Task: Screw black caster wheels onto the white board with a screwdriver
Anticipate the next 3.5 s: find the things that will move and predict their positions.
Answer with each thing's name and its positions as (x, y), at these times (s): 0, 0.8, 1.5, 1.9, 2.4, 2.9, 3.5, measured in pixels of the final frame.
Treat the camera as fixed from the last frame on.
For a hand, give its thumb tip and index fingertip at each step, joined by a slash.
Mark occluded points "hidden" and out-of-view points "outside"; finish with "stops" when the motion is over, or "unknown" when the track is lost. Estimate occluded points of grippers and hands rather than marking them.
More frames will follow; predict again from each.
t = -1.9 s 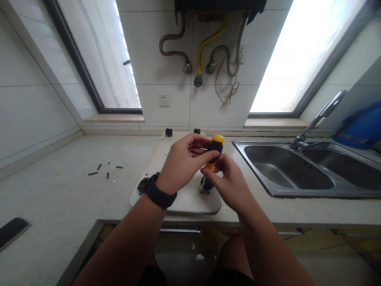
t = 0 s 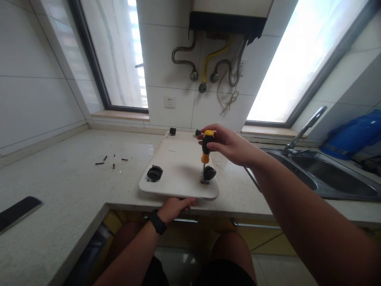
yellow and black screwdriver: (206, 154) (207, 154) (208, 155) (209, 153) (249, 160) (227, 182) (229, 183)
white board with casters: (180, 163) (181, 163) (183, 162) (183, 161) (184, 157) stops
right hand: (206, 144)/(200, 134) (201, 150)/(206, 138) (200, 152)/(204, 137) (201, 146)/(208, 134) (239, 151)/(239, 142) (219, 179)/(207, 164) (218, 162)/(219, 161)

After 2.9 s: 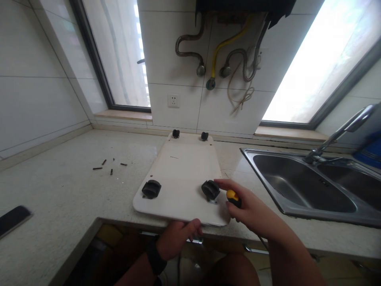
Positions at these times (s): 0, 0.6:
right hand: (230, 204)/(215, 181) (228, 177)/(229, 174)

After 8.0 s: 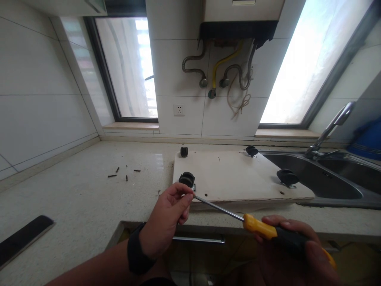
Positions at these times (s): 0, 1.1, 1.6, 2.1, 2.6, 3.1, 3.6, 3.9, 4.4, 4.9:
yellow and black screwdriver: (261, 228) (258, 173) (227, 142) (217, 147) (203, 153) (198, 154) (192, 154) stops
small metal screw: (193, 195) (210, 178) (198, 170) (196, 178) (187, 181) (186, 182) hidden hidden hidden hidden
left hand: (196, 193)/(191, 194) (188, 213)/(199, 216) (189, 212)/(196, 218) (189, 211)/(197, 217) (192, 209)/(194, 212) stops
right hand: (309, 239)/(287, 228) (283, 159)/(277, 165) (240, 122)/(235, 125) (223, 120)/(222, 127) (204, 128)/(208, 134) (196, 131)/(201, 132) (193, 142)/(187, 127) (195, 143)/(190, 127) (193, 145)/(189, 128) (192, 141)/(191, 130)

